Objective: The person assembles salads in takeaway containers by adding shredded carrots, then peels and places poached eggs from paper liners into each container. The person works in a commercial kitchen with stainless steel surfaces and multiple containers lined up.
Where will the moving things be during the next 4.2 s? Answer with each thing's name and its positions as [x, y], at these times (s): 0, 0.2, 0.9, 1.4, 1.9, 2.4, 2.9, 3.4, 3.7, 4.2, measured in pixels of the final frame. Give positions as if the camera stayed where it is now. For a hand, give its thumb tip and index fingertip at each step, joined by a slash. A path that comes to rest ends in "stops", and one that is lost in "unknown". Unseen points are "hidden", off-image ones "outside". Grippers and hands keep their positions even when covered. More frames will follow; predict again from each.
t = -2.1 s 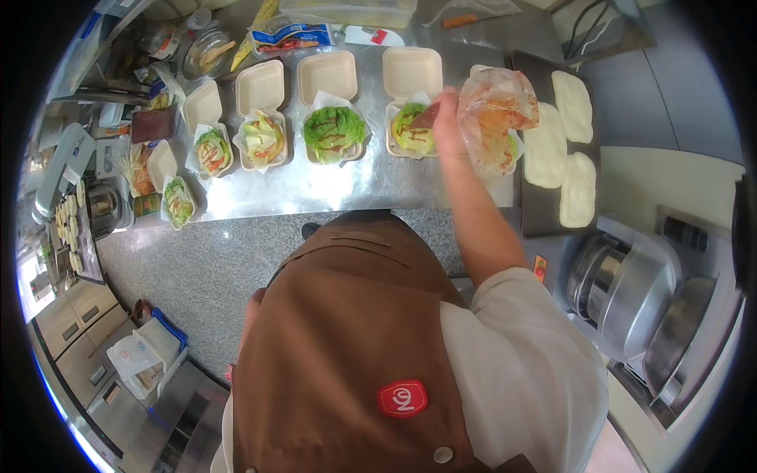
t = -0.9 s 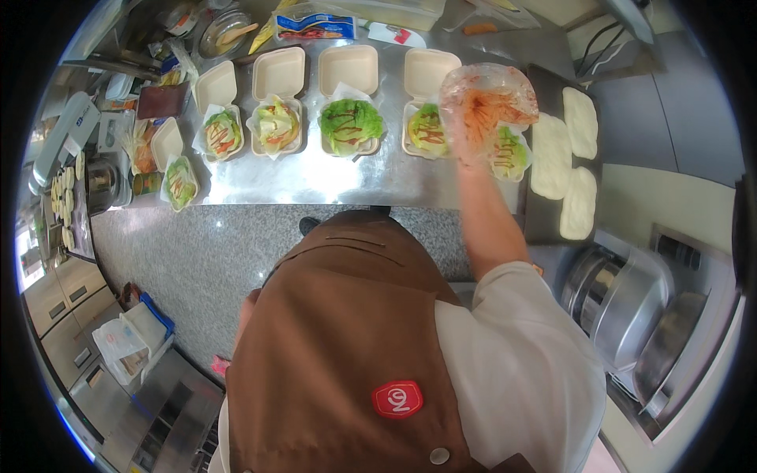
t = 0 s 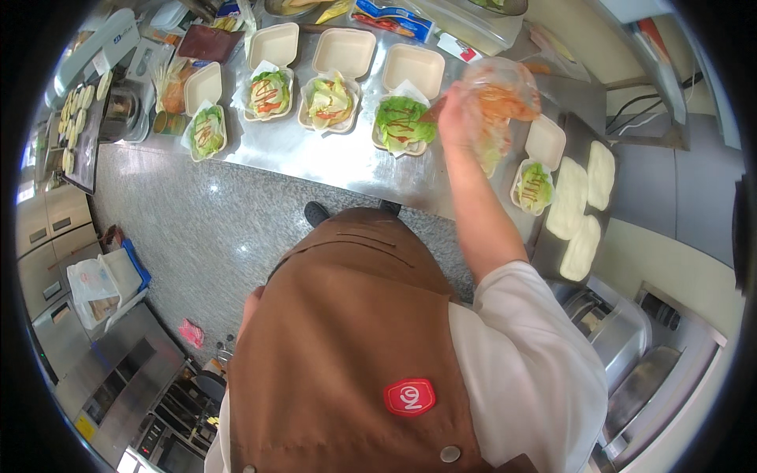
piping bag of red sauce: [479, 106] [467, 104] [466, 96] [497, 129] [317, 18] [228, 19] stops
left hand: [272, 287]/[269, 285] [273, 291]/[270, 288] [245, 284]/[242, 283] [234, 282]/[234, 283] [228, 266]/[229, 267] [225, 282]/[228, 282] [172, 233]/[180, 229] [204, 256]/[210, 255] [181, 228]/[192, 231] [198, 251]/[200, 253]
right hand: [439, 90]/[451, 93] [432, 84]/[426, 97] [453, 84]/[452, 83] [485, 106]/[469, 100] [305, 18]/[304, 21] [229, 29]/[236, 28] [255, 187]/[264, 187] [264, 197]/[283, 202] [276, 194]/[299, 203] [279, 181]/[288, 183]

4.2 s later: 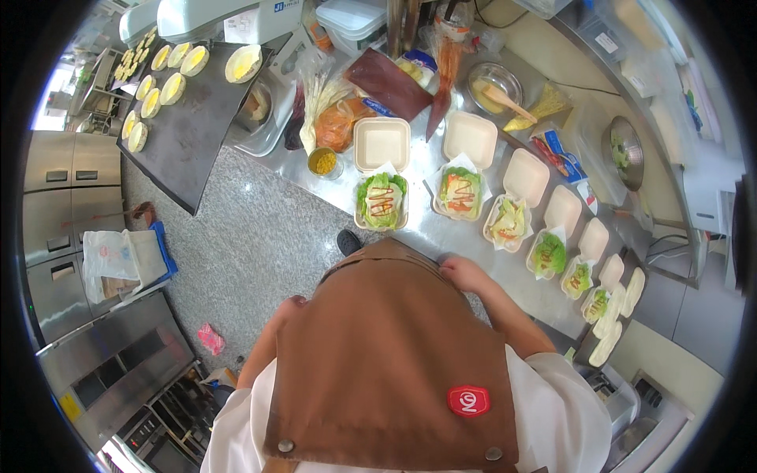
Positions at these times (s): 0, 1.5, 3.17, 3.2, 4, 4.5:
left hand: [311, 305]/[305, 302] [378, 416]/[383, 412] [303, 448]/[306, 445] [300, 446]/[303, 444] [287, 413]/[287, 406] [253, 356]/[252, 353]
right hand: [441, 272]/[443, 273] [346, 341]/[347, 331] [337, 408]/[343, 402] [341, 407]/[347, 402] [375, 374]/[379, 371] [346, 338]/[352, 335]

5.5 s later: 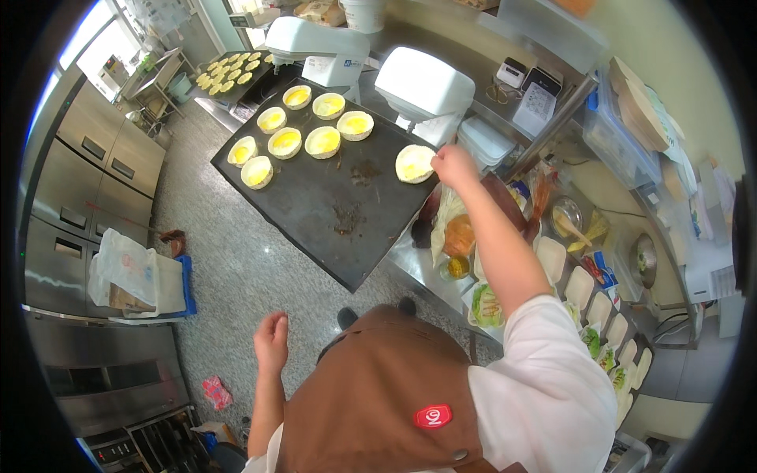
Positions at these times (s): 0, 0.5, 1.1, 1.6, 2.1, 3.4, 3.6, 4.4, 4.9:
round cooked egg: [414, 166] [343, 250] [318, 250] [311, 253] [315, 258] [311, 249] [310, 241] [323, 214] [319, 210]
white fluted paper liner: [415, 163] [346, 249] [324, 249] [317, 249] [320, 253] [312, 239] [311, 232] [326, 208] [321, 209]
left hand: [284, 321]/[285, 317] [347, 228]/[344, 212] [329, 226]/[337, 227] [324, 234]/[330, 232] [327, 247]/[330, 238] [303, 228]/[309, 216] [297, 223]/[305, 210] [322, 229]/[330, 215] [313, 235]/[324, 216]
right hand: [436, 162]/[439, 163] [365, 224]/[371, 223] [344, 224]/[345, 224] [338, 228]/[334, 233] [340, 234]/[335, 240] [344, 233]/[335, 237] [345, 235]/[335, 238] [357, 219]/[346, 225] [359, 217]/[346, 223]

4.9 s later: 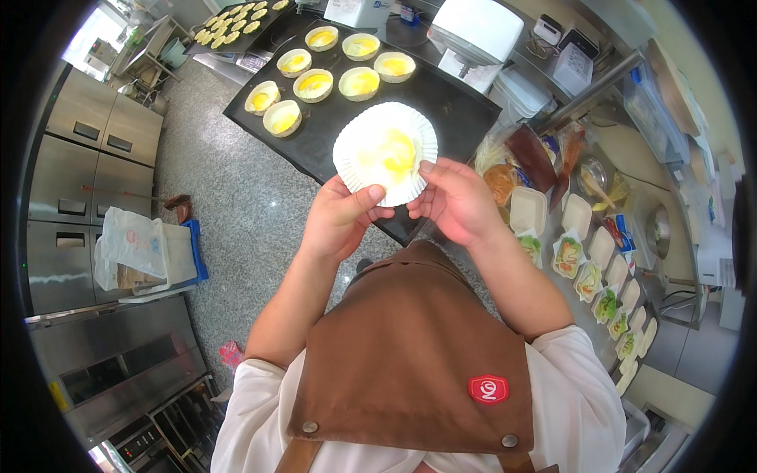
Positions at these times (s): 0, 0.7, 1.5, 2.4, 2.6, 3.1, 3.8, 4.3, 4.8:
round cooked egg: [387, 155] [391, 158] [403, 151] [408, 157] [396, 161] [377, 157] [380, 166] stops
white fluted paper liner: [386, 154] [387, 161] [400, 156] [426, 156] [419, 165] [431, 169] [452, 187] [412, 355] [400, 414]
left hand: [375, 185]/[382, 162] [360, 185]/[380, 179] [379, 185]/[383, 164] [411, 190]/[409, 149] [402, 177]/[404, 151] [375, 161]/[382, 149] [403, 179]/[402, 162] [311, 263]/[340, 215] [235, 427]/[207, 382]
right hand: [427, 163]/[410, 170] [433, 164]/[419, 172] [445, 164]/[417, 152] [427, 173]/[411, 163] [426, 184]/[406, 172] [446, 194]/[427, 173] [480, 208]/[456, 180] [501, 424]/[460, 399] outside/[504, 466]

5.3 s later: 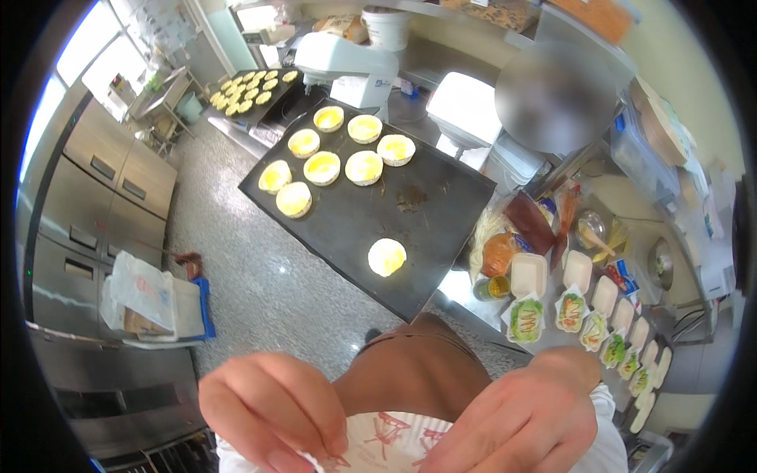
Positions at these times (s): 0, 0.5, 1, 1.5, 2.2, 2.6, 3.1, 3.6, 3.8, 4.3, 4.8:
white fluted paper liner: [388, 443] [425, 429] [440, 423] [443, 289] [446, 327] [479, 373] [436, 321] [425, 215] [401, 204] stops
left hand: [292, 471]/[289, 462] outside outside [383, 296]/[398, 270] [346, 312]/[375, 298] [329, 407]/[350, 394] [402, 450]/[408, 455] [356, 248]/[354, 234] [367, 264]/[356, 247] [377, 277]/[365, 251] [381, 271]/[372, 243]
right hand: outside outside [550, 464]/outside [496, 262]/[460, 238] [503, 320]/[449, 286] [545, 367]/[494, 346] [575, 380]/[555, 405] [465, 223]/[460, 213] [433, 252]/[433, 242] [391, 253]/[396, 240] [396, 265]/[399, 241]

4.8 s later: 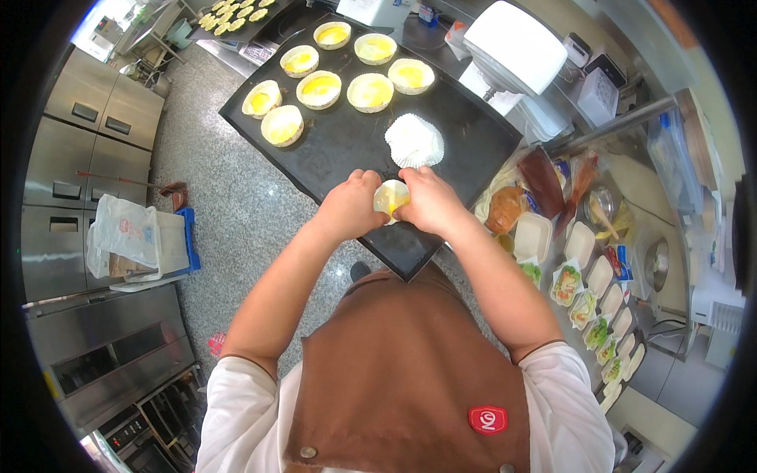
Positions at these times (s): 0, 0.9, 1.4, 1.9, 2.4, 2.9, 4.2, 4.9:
round cooked egg: [392, 200] [404, 237] [443, 299] [522, 337] [535, 296] [534, 287] stops
piping bag of white sauce: [493, 192] [493, 192] [493, 192] [493, 192] [493, 192] [493, 192] [492, 186] [519, 178]
left hand: [382, 218]/[376, 183] [373, 238]/[365, 210] [416, 290]/[424, 281] [493, 333]/[496, 322] [519, 291]/[513, 282] [517, 282]/[514, 271] [477, 224]/[467, 208] [501, 211]/[500, 189]
right hand: [401, 212]/[407, 184] [414, 233]/[430, 230] [433, 296]/[443, 284] [501, 341]/[502, 329] [528, 297]/[526, 302] [525, 289]/[533, 288] [502, 378]/[502, 375] [536, 357]/[536, 355]

